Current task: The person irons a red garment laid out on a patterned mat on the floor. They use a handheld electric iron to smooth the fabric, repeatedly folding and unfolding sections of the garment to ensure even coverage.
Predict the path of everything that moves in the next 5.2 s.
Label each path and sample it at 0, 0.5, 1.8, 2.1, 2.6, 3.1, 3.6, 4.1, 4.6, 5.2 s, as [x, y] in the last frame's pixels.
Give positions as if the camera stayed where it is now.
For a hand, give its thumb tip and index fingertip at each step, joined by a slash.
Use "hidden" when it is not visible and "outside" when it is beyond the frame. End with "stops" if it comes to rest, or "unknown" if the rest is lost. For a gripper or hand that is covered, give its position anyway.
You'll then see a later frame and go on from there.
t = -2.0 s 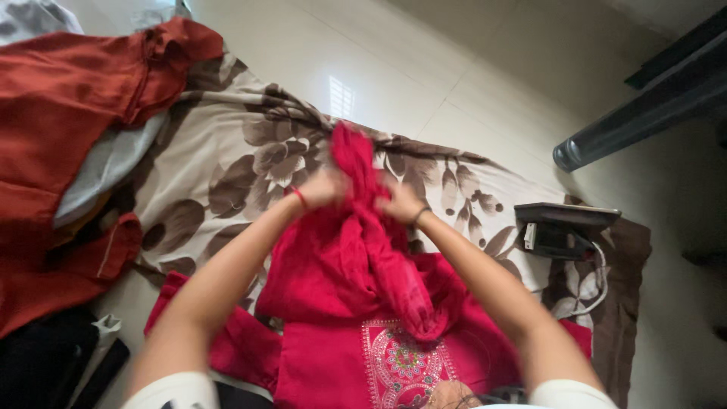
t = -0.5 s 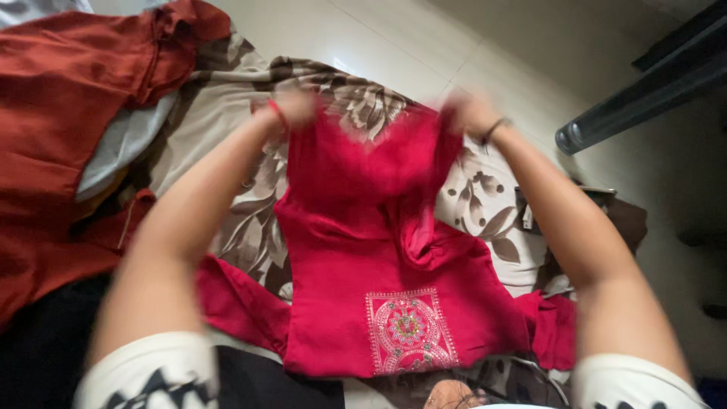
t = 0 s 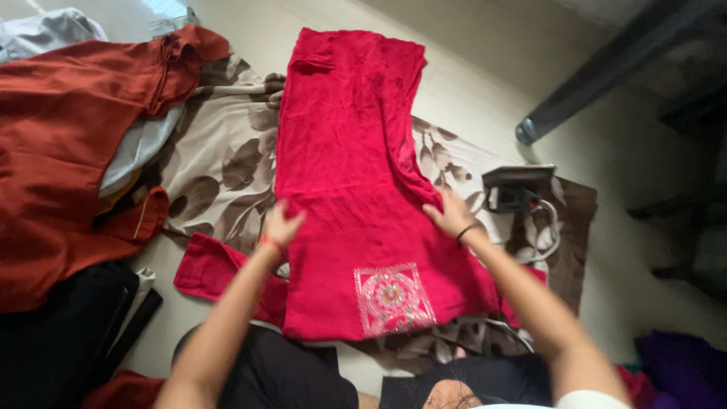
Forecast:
red embroidered garment: [354, 193] [370, 213] [400, 234] [400, 214] [391, 209] [391, 209] [391, 209] [391, 209] [376, 199] [376, 201]
dark electric iron: [515, 189] [515, 189] [515, 189] [515, 189] [529, 176] [540, 175] [431, 238] [455, 213] [426, 247] [421, 204]
left hand: [304, 212]/[284, 198] [297, 240]/[288, 241] [359, 297]/[354, 273] [418, 326]/[421, 296] [406, 321]/[408, 292] [330, 309]/[332, 291] [380, 330]/[390, 306] [353, 314]/[358, 294] [312, 235]/[290, 225] [306, 248]/[291, 236]
right hand: [426, 206]/[436, 187] [479, 230]/[478, 218] [484, 232]/[485, 229] [476, 216]/[486, 206] [514, 192]/[551, 192] [538, 174]/[537, 175] [439, 209]/[436, 220] [466, 181]/[463, 190] [434, 215]/[434, 227] [426, 172]/[424, 185]

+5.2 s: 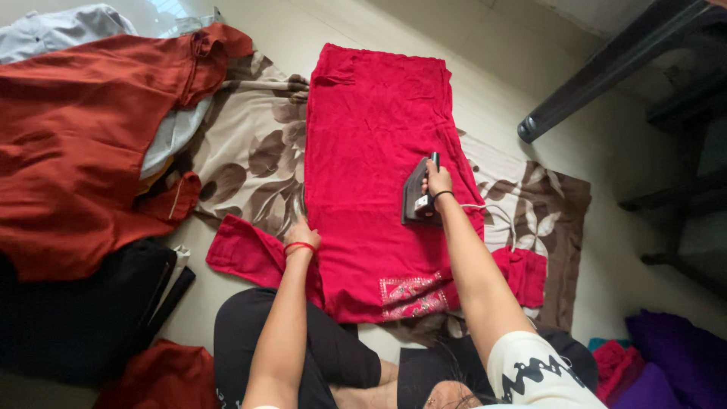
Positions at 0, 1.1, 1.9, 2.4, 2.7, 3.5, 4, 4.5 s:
dark electric iron: [423, 191] [390, 187] [358, 181] [348, 195] [338, 207] [329, 183] [333, 200] [341, 180]
left hand: [316, 231]/[302, 220] [317, 213]/[308, 202] [310, 212]/[306, 219] [310, 216]/[304, 219] [307, 217]/[302, 218] [297, 206]/[296, 205] stops
right hand: [429, 160]/[427, 173] [393, 155]/[393, 166] [360, 150]/[361, 163] [348, 163]/[349, 174] [338, 176]/[341, 188] [329, 148]/[332, 161] [338, 165]/[338, 178] [354, 146]/[351, 157]

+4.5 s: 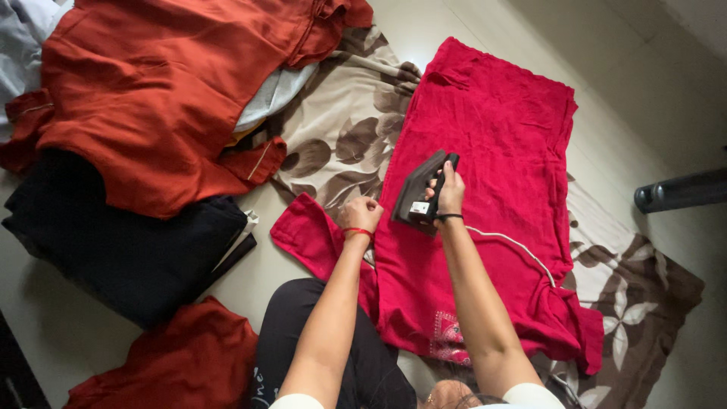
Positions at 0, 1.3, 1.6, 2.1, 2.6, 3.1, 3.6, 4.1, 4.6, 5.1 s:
dark electric iron: [425, 193] [417, 195] [423, 197] [422, 194] [420, 193] [420, 184] [417, 156] [420, 177] [418, 182] [415, 183]
left hand: [376, 205]/[375, 205] [367, 205]/[367, 205] [386, 204]/[387, 201] [379, 209]/[387, 196] [378, 210]/[389, 197] [380, 212]/[391, 199] [388, 217]/[393, 203] [390, 210]/[389, 207] [393, 181]/[389, 179] [387, 180]/[385, 178]
right hand: [450, 163]/[441, 173] [429, 160]/[427, 173] [437, 163]/[434, 176] [439, 166]/[434, 177] [437, 171]/[433, 179] [435, 162]/[431, 171] [434, 118]/[430, 132] [433, 140]/[431, 154] [431, 145]/[429, 160] [426, 148]/[423, 161]

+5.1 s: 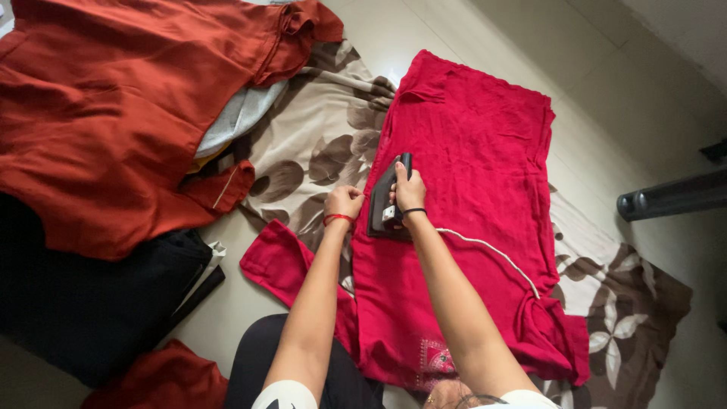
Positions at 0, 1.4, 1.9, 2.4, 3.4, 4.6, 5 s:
dark electric iron: [391, 199] [378, 235] [380, 203] [389, 172] [384, 210] [381, 209] [379, 207]
left hand: [362, 196]/[360, 194] [326, 239]/[322, 235] [355, 230]/[348, 228] [346, 228]/[345, 228] [345, 227]/[342, 226] [348, 211]/[347, 211] [346, 210]/[346, 211]
right hand: [400, 163]/[398, 176] [386, 197]/[386, 210] [387, 169]/[387, 183] [408, 129]/[402, 143] [397, 170]/[396, 185] [399, 178]/[394, 190] [389, 171]/[388, 184]

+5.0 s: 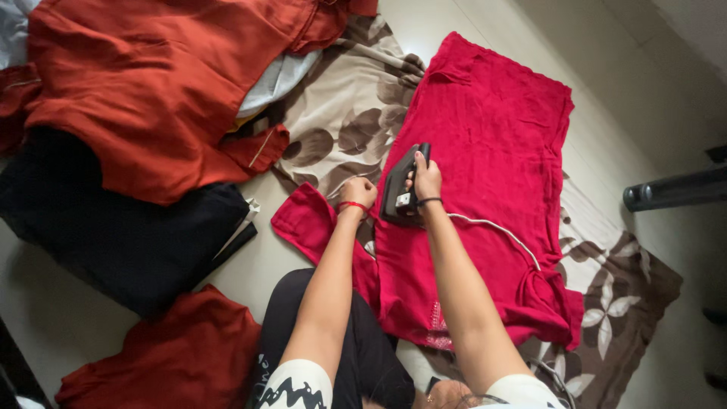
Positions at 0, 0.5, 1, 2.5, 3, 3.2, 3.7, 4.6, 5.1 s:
dark electric iron: [406, 185] [443, 194] [410, 174] [407, 174] [407, 174] [408, 174] [405, 164] [407, 170] [401, 194]
left hand: [372, 187]/[372, 188] [369, 188]/[367, 190] [357, 164]/[354, 168] [364, 162]/[361, 165] [377, 180]/[372, 182] [373, 184]/[373, 183] [370, 180]/[370, 181] stops
right hand: [419, 151]/[416, 164] [461, 158]/[456, 173] [429, 138]/[424, 152] [419, 139]/[419, 153] [421, 138]/[420, 153] [421, 139]/[421, 152] [423, 139]/[419, 150] [419, 134]/[420, 148] [411, 160]/[413, 174]

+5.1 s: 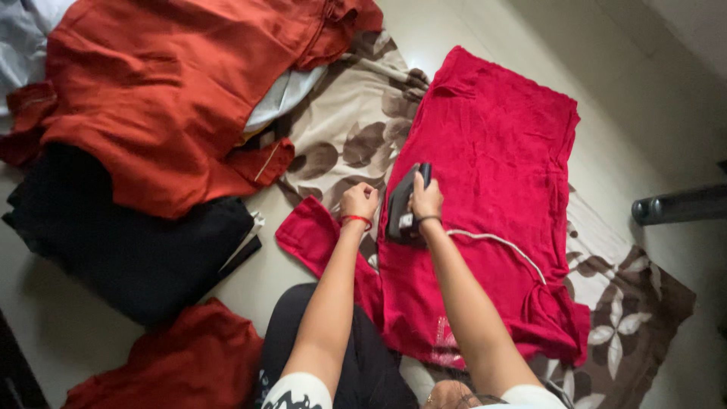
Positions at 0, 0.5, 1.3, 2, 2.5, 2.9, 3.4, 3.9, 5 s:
dark electric iron: [407, 206] [420, 157] [433, 230] [432, 224] [437, 197] [440, 182] [412, 238] [440, 183] [502, 212]
left hand: [375, 190]/[372, 192] [380, 193]/[376, 195] [380, 207]/[372, 205] [373, 197]/[370, 196] [376, 192]/[373, 191] [372, 186]/[370, 186] [372, 186]/[370, 185] [383, 194]/[381, 192] [410, 244]/[414, 214]
right hand: [417, 172]/[418, 185] [435, 123]/[432, 137] [436, 202]/[445, 209] [424, 205]/[435, 198] [432, 175]/[443, 172] [435, 167]/[433, 161] [402, 215]/[415, 212] [437, 156]/[450, 159] [507, 186]/[517, 189]

